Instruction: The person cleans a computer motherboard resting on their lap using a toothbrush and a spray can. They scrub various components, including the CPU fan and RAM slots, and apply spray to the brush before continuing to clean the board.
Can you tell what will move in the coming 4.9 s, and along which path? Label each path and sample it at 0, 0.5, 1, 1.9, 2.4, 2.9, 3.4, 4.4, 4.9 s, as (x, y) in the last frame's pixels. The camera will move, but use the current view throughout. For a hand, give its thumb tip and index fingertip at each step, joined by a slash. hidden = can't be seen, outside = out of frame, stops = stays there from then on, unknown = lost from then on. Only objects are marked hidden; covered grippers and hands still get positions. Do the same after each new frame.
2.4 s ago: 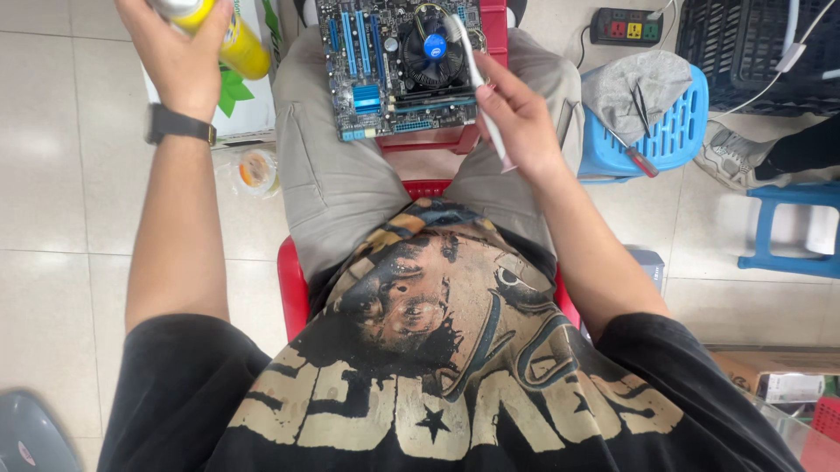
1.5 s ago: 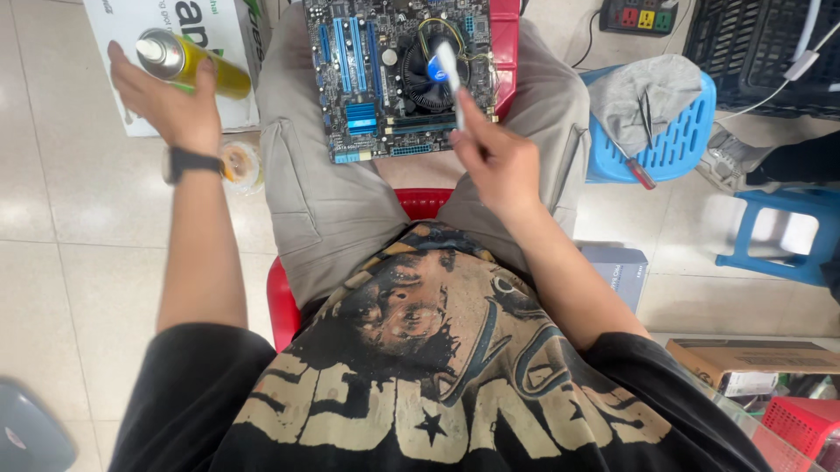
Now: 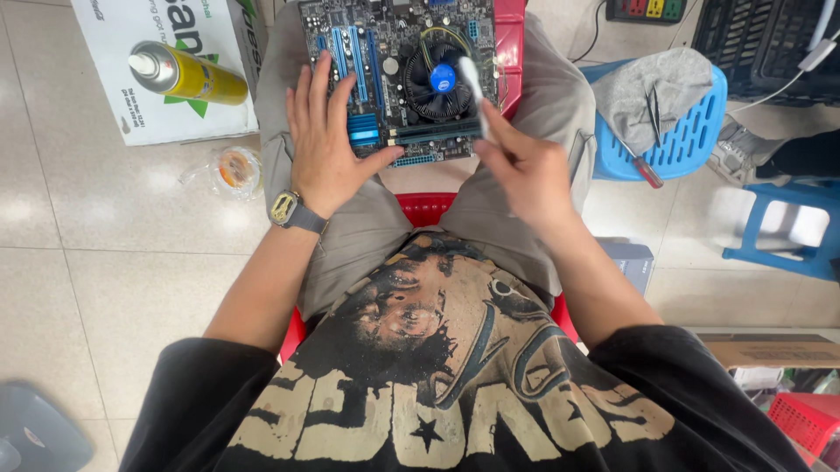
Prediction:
white toothbrush: (486, 128) (490, 140) (499, 148) (483, 156) (481, 150) (504, 172) (498, 155) (483, 152) (496, 153)
left hand: (402, 146)/(355, 77) (402, 147)/(367, 82) (462, 131)/(424, 91) (461, 132)/(423, 98) (459, 135)/(425, 98) (463, 138)/(428, 103) (461, 141)/(429, 86) (458, 143)/(434, 90) (461, 148)/(430, 103)
right hand: (482, 147)/(487, 104) (485, 153)/(489, 114) (496, 165)/(495, 128) (478, 155)/(487, 123) (474, 152)/(479, 114) (496, 180)/(491, 145) (491, 158)/(495, 121) (478, 164)/(477, 126) (493, 161)/(492, 123)

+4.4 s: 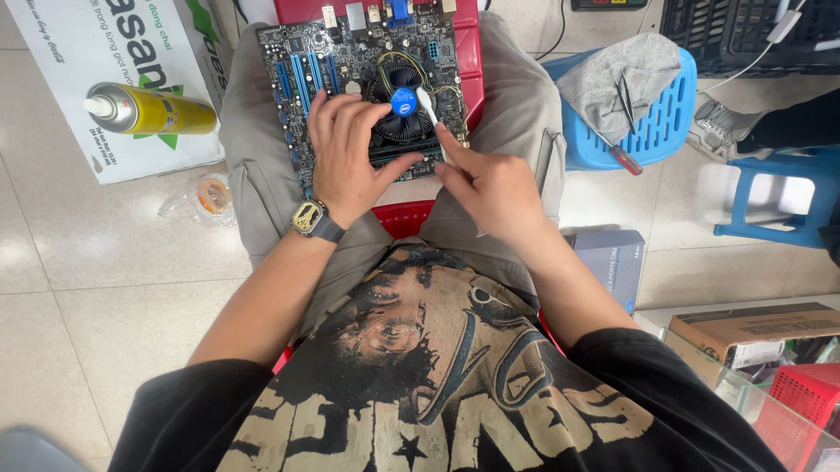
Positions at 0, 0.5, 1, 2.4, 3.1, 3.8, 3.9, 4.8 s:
white toothbrush: (449, 160) (462, 160) (463, 162) (465, 160) (472, 154) (452, 172) (450, 168) (458, 169)
left hand: (424, 152)/(391, 103) (426, 158)/(390, 117) (428, 157)/(390, 116) (425, 156)/(389, 117) (426, 157)/(388, 116) (425, 155)/(386, 116) (424, 155)/(386, 117) (421, 149)/(381, 88)
right hand: (445, 172)/(439, 134) (459, 168)/(454, 130) (453, 161)/(456, 125) (457, 169)/(453, 127) (465, 149)/(454, 118) (441, 184)/(439, 140) (445, 184)/(439, 142) (452, 180)/(450, 139)

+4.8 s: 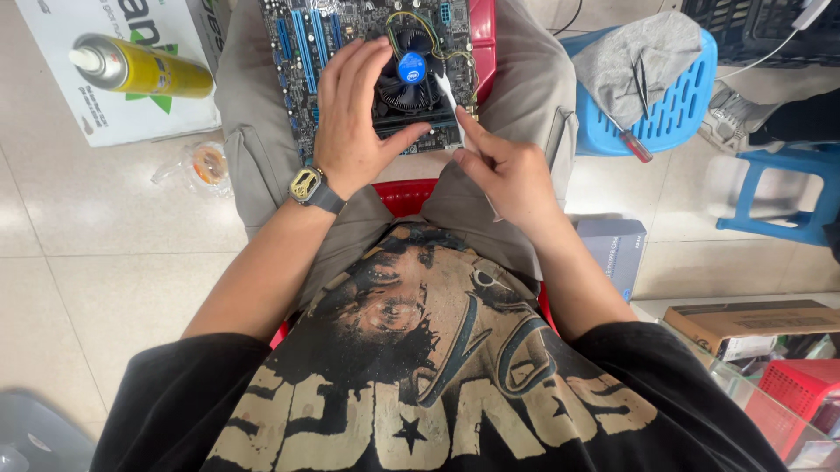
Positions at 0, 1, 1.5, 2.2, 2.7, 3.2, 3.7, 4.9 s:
white toothbrush: (467, 144) (467, 138) (463, 136) (463, 133) (474, 146) (466, 140) (470, 125) (480, 138)
left hand: (429, 121)/(390, 50) (432, 124)/(395, 81) (432, 126)/(397, 82) (430, 124)/(393, 84) (433, 122)/(393, 79) (431, 121)/(389, 69) (429, 120)/(394, 73) (429, 120)/(396, 75)
right hand: (461, 155)/(460, 111) (460, 144)/(469, 98) (454, 141)/(449, 99) (458, 146)/(452, 105) (466, 154)/(475, 110) (458, 147)/(467, 104) (461, 127)/(464, 81) (474, 140)/(470, 102)

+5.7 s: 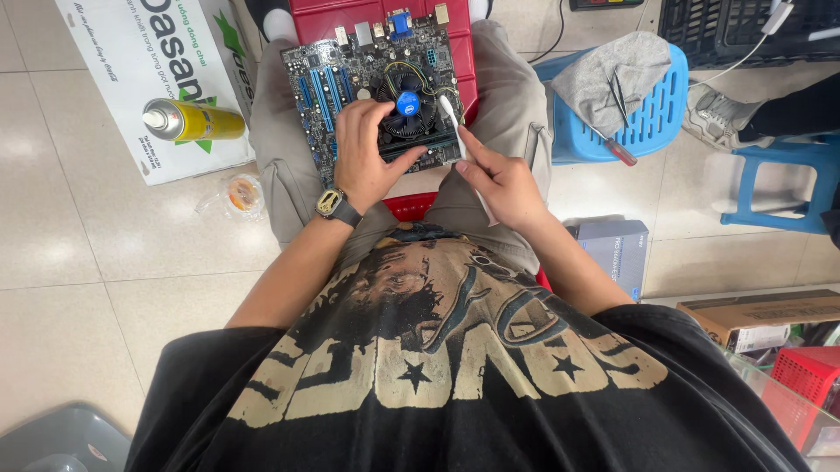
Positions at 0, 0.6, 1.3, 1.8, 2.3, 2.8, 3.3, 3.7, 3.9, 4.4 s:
white toothbrush: (467, 157) (452, 157) (460, 164) (461, 150) (465, 156) (460, 155) (453, 152) (451, 158) (451, 164) (471, 166)
right hand: (461, 164)/(462, 130) (444, 165)/(436, 133) (457, 172)/(449, 143) (458, 164)/(450, 129) (461, 163)/(459, 127) (458, 157)/(456, 123) (445, 163)/(435, 126) (448, 173)/(442, 134) (450, 183)/(441, 146) (471, 169)/(462, 139)

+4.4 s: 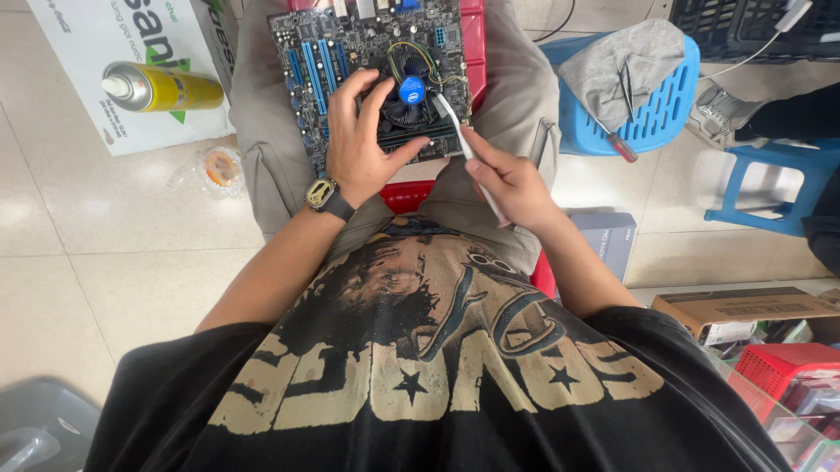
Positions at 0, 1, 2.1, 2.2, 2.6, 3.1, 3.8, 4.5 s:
white toothbrush: (472, 160) (453, 153) (488, 159) (487, 158) (480, 158) (455, 151) (498, 155) (484, 153)
left hand: (428, 133)/(392, 81) (426, 139)/(396, 102) (426, 139)/(397, 103) (426, 140)/(396, 101) (429, 139)/(395, 83) (425, 140)/(395, 91) stops
right hand: (473, 165)/(465, 130) (450, 165)/(442, 128) (492, 165)/(483, 127) (489, 166)/(479, 126) (482, 166)/(475, 127) (453, 158)/(442, 126) (510, 158)/(489, 126) (486, 160)/(479, 131)

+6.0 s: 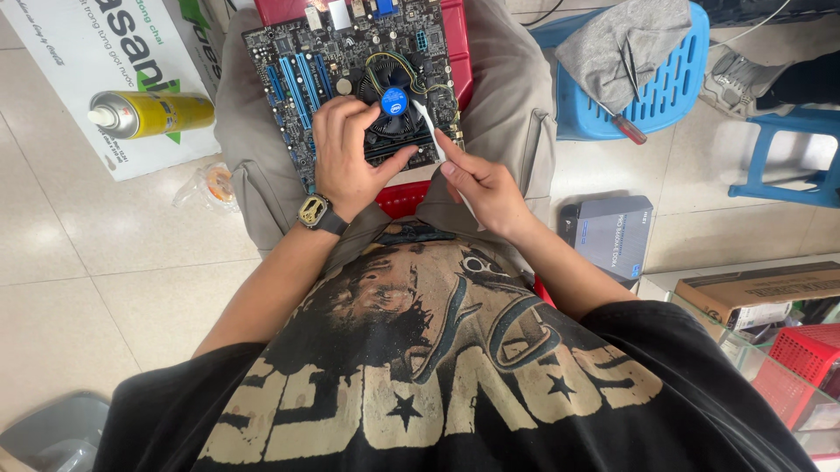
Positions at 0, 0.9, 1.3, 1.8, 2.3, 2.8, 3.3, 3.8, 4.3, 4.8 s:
white toothbrush: (445, 164) (466, 165) (465, 159) (443, 148) (468, 160) (461, 156) (454, 143) (449, 167) (470, 155) (523, 142)
computer motherboard with CPU fan: (352, 96) (353, 92) (350, 90) (350, 97) (350, 94) (351, 94) (348, 93) (350, 95) (351, 97) (366, 112)
left hand: (412, 145)/(379, 108) (413, 141)/(377, 110) (410, 144)/(370, 104) (410, 145)/(375, 116) (414, 143)/(368, 97) (413, 141)/(373, 102) (412, 144)/(373, 111) (413, 145)/(376, 114) (411, 143)/(373, 111) (386, 118)/(376, 112)
right hand: (447, 164)/(436, 137) (470, 166)/(462, 137) (465, 166)/(459, 136) (446, 162)/(426, 136) (472, 161)/(461, 134) (466, 173)/(456, 135) (454, 157)/(442, 125) (453, 179)/(443, 144) (472, 167)/(465, 132) (524, 150)/(530, 113)

